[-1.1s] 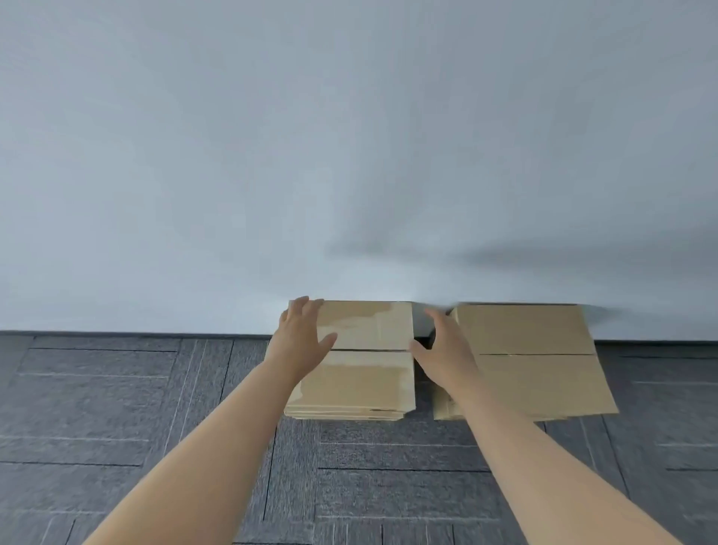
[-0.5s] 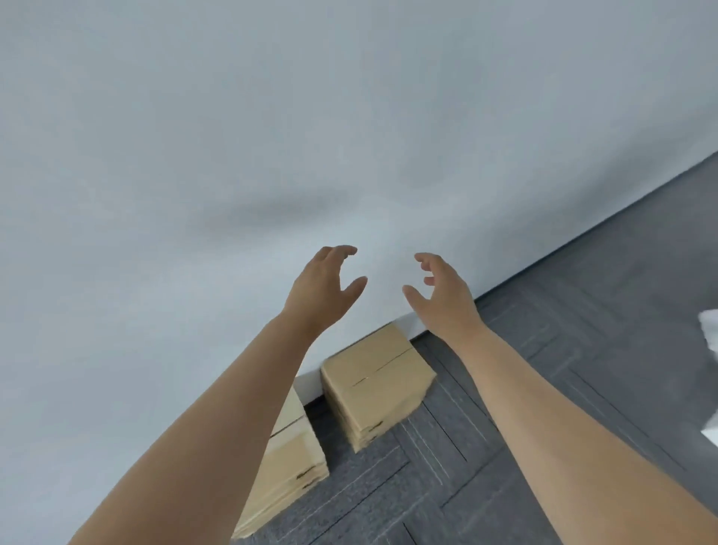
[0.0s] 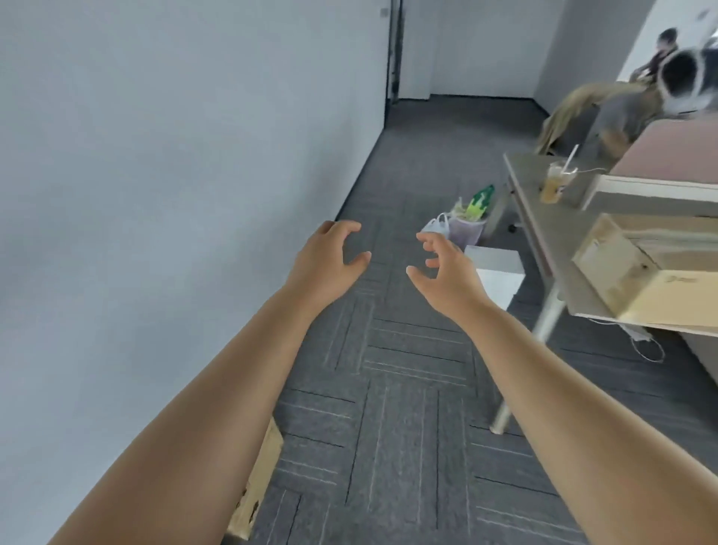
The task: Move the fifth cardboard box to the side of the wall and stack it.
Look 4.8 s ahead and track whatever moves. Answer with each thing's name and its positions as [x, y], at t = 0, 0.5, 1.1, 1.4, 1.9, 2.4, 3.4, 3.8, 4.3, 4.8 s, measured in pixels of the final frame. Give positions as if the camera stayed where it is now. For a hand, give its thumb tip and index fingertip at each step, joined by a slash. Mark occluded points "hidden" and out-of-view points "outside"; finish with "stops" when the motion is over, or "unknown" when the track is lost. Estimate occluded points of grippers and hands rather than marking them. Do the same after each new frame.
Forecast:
taped PICO cardboard box: [660, 270] [660, 270] [660, 270] [660, 270] [667, 275] [610, 279] outside outside outside outside
left hand: [368, 250]/[359, 221] outside [717, 214]/[709, 201] [691, 224]/[673, 207] [666, 240]/[641, 233] [616, 259]/[596, 253] outside outside outside outside
right hand: [409, 263]/[417, 230] outside outside outside outside [668, 240]/[657, 230] outside/[324, 528] outside outside outside

